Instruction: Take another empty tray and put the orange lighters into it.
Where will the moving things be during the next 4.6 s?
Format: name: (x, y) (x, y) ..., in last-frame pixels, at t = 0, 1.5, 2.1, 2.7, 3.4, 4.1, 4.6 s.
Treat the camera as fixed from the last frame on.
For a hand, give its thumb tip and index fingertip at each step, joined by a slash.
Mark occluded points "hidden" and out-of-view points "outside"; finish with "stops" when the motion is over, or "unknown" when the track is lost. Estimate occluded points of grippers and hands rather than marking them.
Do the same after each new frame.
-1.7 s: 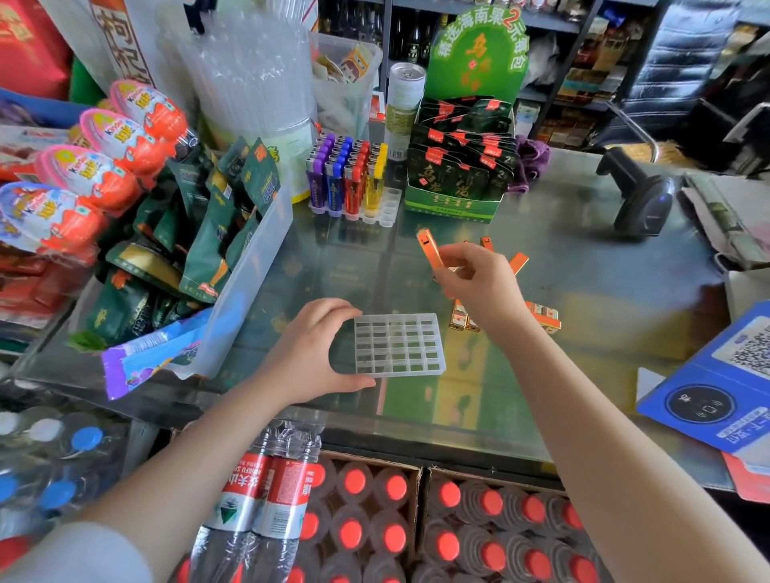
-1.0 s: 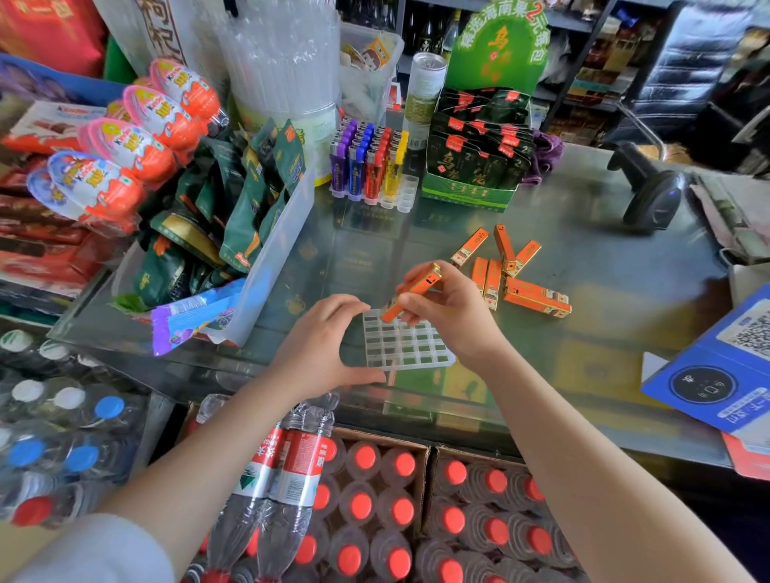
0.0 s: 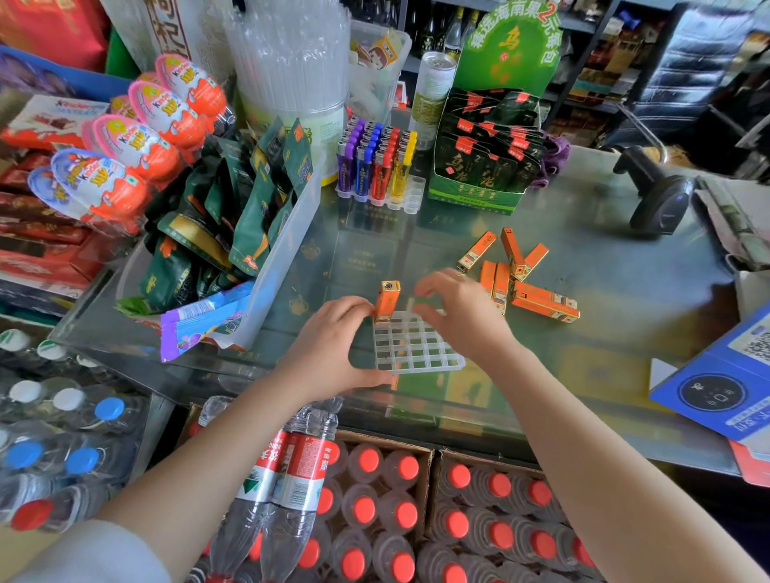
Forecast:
clear plastic grid tray: (417, 343) (422, 323) (422, 326) (423, 327) (427, 329) (427, 329) (420, 329)
orange lighter: (476, 251) (461, 275) (436, 279) (414, 281) stops
orange lighter: (500, 287) (500, 287) (500, 287) (500, 287) (500, 287) (487, 263) (427, 300)
left hand: (399, 375)/(379, 305) (403, 351)/(383, 292) (401, 352)/(382, 294) (402, 351)/(384, 291) (405, 357)/(390, 291) (404, 357)/(388, 294) (400, 361)/(380, 294)
right hand: (416, 300)/(415, 289) (449, 279)/(444, 253) (416, 281)/(413, 271) (408, 294)/(405, 282) (508, 294)/(504, 290) (485, 278)/(488, 272) (412, 311)/(425, 303)

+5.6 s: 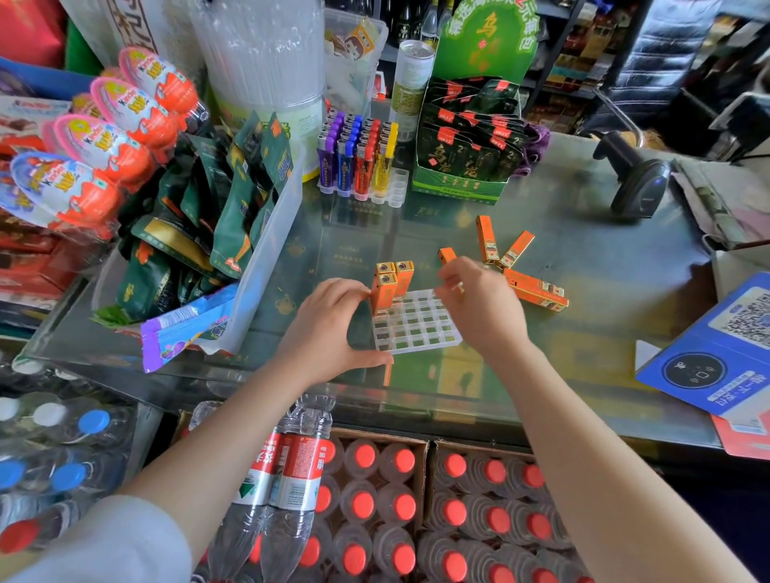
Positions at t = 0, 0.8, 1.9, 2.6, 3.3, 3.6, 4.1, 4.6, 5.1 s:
clear plastic grid tray: (414, 322) (414, 319) (412, 321) (421, 311) (413, 319) (413, 320) (413, 318) (414, 317) (434, 325)
orange lighter: (450, 262) (453, 273) (403, 286) (419, 286) stops
orange lighter: (487, 239) (487, 239) (487, 239) (465, 237) (428, 304) (407, 304) (395, 302) (402, 306) (402, 306)
left hand: (393, 355)/(373, 294) (396, 349)/(373, 292) (399, 351)/(376, 288) (400, 341)/(382, 278) (396, 356)/(377, 290) (391, 351)/(373, 289) (393, 347)/(376, 287) (394, 348)/(377, 293) (408, 354)/(395, 296)
right hand: (439, 284)/(442, 274) (440, 282)/(444, 267) (398, 307)/(414, 288) (488, 248)/(479, 242) (408, 315)/(418, 304) (390, 310)/(402, 311) (381, 300)/(406, 299) (389, 317)/(409, 304) (535, 297)/(533, 285)

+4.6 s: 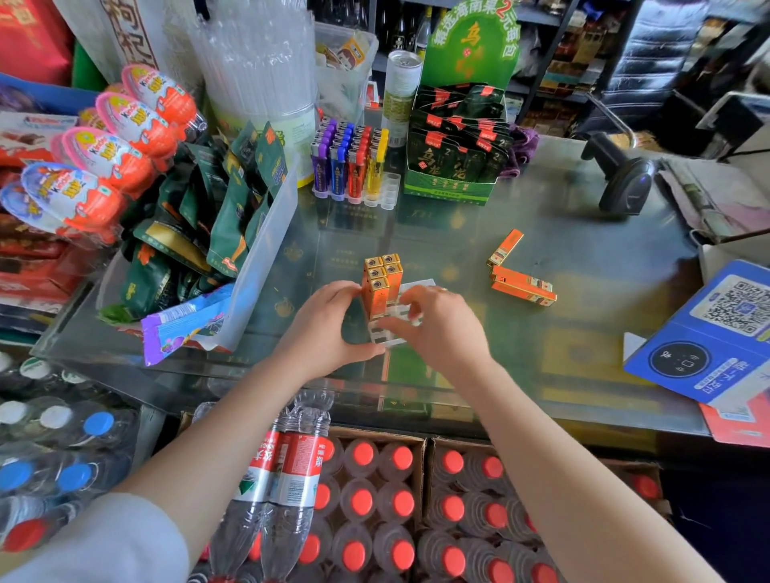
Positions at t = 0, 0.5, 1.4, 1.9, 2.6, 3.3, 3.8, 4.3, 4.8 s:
clear plastic grid tray: (405, 314) (425, 321) stops
orange lighter: (523, 293) (515, 285) (440, 299) (430, 300) (418, 300) stops
orange lighter: (523, 280) (523, 280) (523, 280) (523, 280) (523, 280) (510, 274) (471, 269) (433, 304) (410, 316)
left hand: (387, 344)/(370, 291) (399, 349)/(387, 294) (402, 353)/(385, 292) (400, 350)/(387, 292) (399, 350)/(388, 293) (399, 344)/(389, 288) stops
right hand: (380, 313)/(400, 301) (524, 292)/(522, 282) (428, 294)/(432, 287) (425, 299)/(433, 291) (405, 310)/(437, 310) (512, 286)/(507, 269) (465, 276)/(462, 261) (421, 306)/(444, 296) (399, 317)/(415, 306)

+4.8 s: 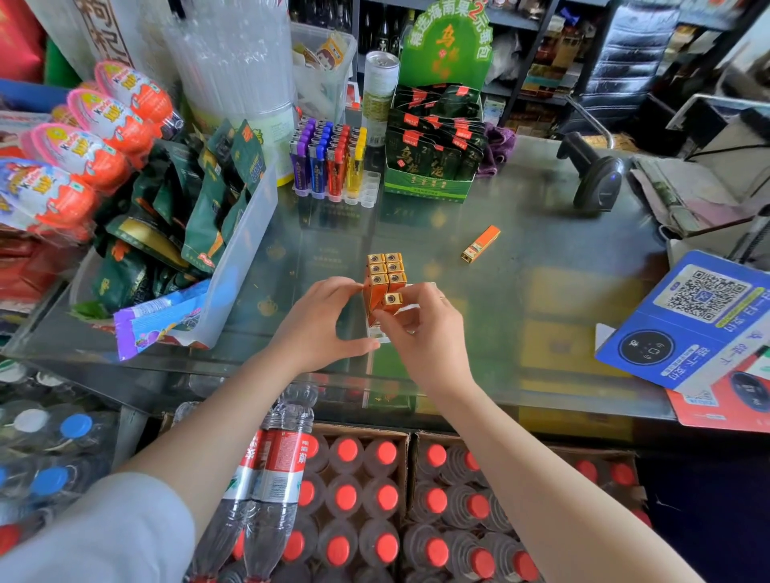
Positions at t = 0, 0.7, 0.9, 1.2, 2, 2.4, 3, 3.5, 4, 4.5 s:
orange lighter: (481, 243) (481, 243) (481, 243) (465, 246) (414, 302) (431, 315) (442, 293) (422, 291) (411, 296) (399, 300)
right hand: (377, 310)/(393, 300) (433, 270)/(438, 286) (483, 274)/(462, 242) (479, 260)/(457, 244) (403, 305)/(409, 293) (428, 320)/(427, 301) (425, 296)/(435, 294) (411, 291)/(412, 279) (406, 291)/(419, 288) (385, 304)/(411, 295)

